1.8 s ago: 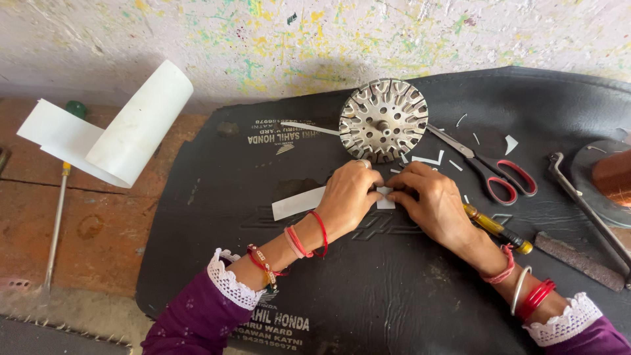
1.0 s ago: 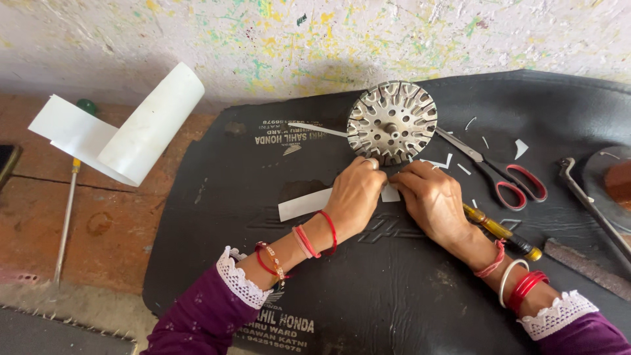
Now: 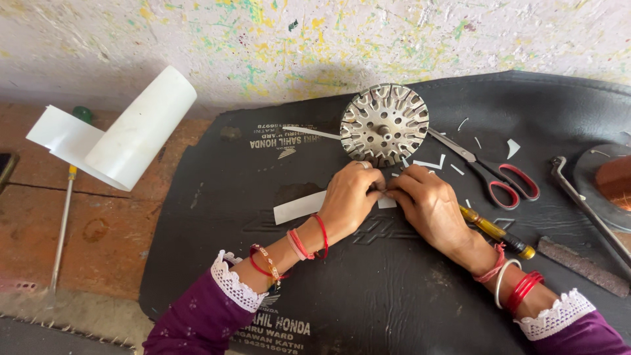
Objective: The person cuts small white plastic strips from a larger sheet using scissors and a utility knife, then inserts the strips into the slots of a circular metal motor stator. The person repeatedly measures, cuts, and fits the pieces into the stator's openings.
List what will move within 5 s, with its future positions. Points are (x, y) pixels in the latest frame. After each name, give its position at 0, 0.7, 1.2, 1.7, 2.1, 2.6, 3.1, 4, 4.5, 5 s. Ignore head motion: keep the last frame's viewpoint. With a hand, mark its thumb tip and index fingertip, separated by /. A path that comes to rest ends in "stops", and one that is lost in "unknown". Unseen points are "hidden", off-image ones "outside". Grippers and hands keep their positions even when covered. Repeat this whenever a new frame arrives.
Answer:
left hand: (380, 193)/(379, 188) (380, 190)/(376, 191) (370, 194)/(375, 192) (381, 192)/(376, 190) (382, 200)/(380, 189) (376, 196)/(377, 197) (374, 202)/(377, 204) (376, 194)/(375, 197) (376, 187)/(380, 176) (379, 188)/(383, 181)
right hand: (393, 194)/(393, 185) (399, 199)/(390, 188) (405, 203)/(393, 192) (392, 203)/(390, 183) (392, 203)/(391, 186) (402, 207)/(394, 198) (404, 209)/(398, 205) (394, 203)/(388, 189) (388, 217)/(392, 190) (398, 202)/(399, 171)

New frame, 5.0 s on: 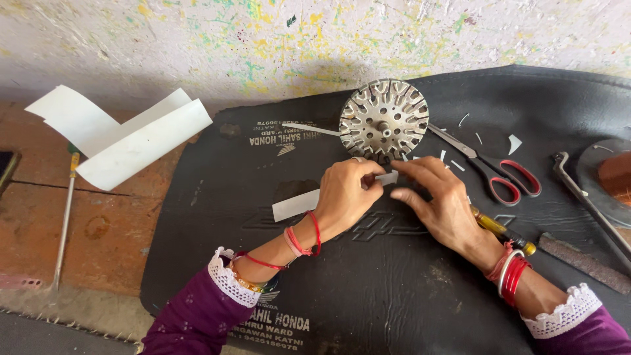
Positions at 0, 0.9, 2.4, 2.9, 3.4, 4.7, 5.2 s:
left hand: (378, 183)/(381, 176) (376, 185)/(376, 173) (369, 186)/(370, 188) (369, 189)/(369, 189) (371, 191)/(367, 193) (377, 166)/(376, 164) (380, 171)/(382, 166)
right hand: (395, 197)/(397, 166) (391, 186)/(386, 172) (399, 190)/(387, 177) (400, 194)/(387, 182) (398, 198)/(392, 187) (381, 193)/(390, 173) (384, 186)/(390, 164)

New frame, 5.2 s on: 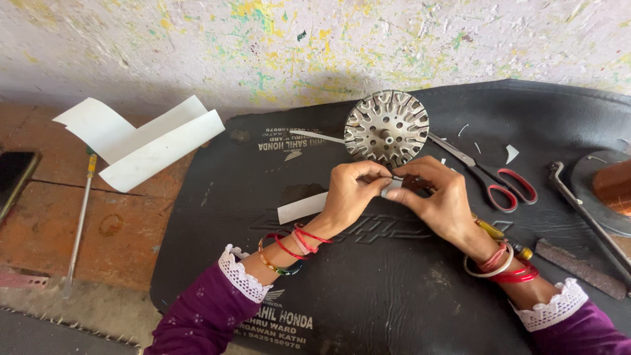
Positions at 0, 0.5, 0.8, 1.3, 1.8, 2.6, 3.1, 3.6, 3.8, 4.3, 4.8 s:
right hand: (392, 194)/(398, 173) (400, 187)/(402, 180) (404, 185)/(406, 179) (408, 189)/(406, 184) (399, 190)/(404, 185) (410, 174)/(407, 172) (408, 179)/(403, 172) (403, 186)/(401, 180) (403, 186)/(402, 182) (403, 185)/(402, 181) (452, 163)/(465, 148)

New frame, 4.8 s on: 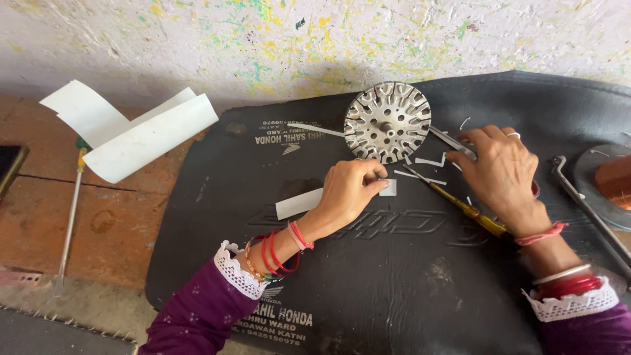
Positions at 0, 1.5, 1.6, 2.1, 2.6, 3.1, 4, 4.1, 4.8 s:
yellow screwdriver with black band: (473, 214) (486, 209) (485, 206) (485, 206) (484, 208) (485, 205) (486, 200) (486, 201) (486, 206)
red and black scissors: (476, 160) (488, 168) stops
left hand: (386, 184)/(381, 179) (385, 199)/(379, 187) (385, 199)/(379, 188) (388, 198)/(385, 185) (386, 200)/(382, 191) stops
right hand: (452, 155)/(465, 140) (415, 191)/(412, 183) (414, 193)/(410, 186) (412, 193)/(408, 189) (413, 193)/(411, 188) (415, 194)/(410, 192) (417, 203)/(412, 199) (416, 204)/(412, 202) (415, 198)/(411, 193)

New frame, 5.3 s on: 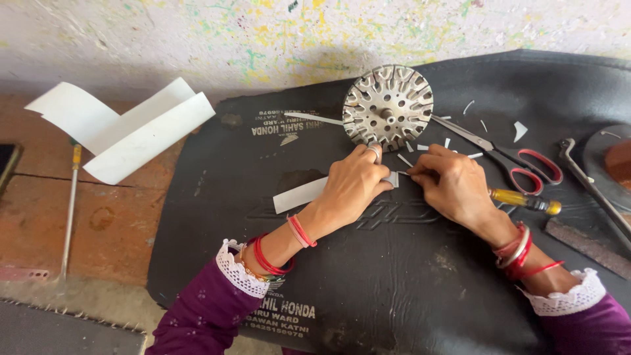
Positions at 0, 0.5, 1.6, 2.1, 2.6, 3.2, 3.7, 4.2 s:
left hand: (391, 187)/(385, 180) (387, 177)/(370, 166) (382, 184)/(377, 167) (385, 184)/(377, 176) (386, 182)/(374, 179) stops
right hand: (419, 177)/(414, 173) (426, 173)/(424, 165) (415, 180)/(414, 174) (414, 181)/(412, 176) (413, 182)/(410, 176) (413, 181)/(412, 175) (411, 184)/(408, 180) (409, 182)/(408, 180)

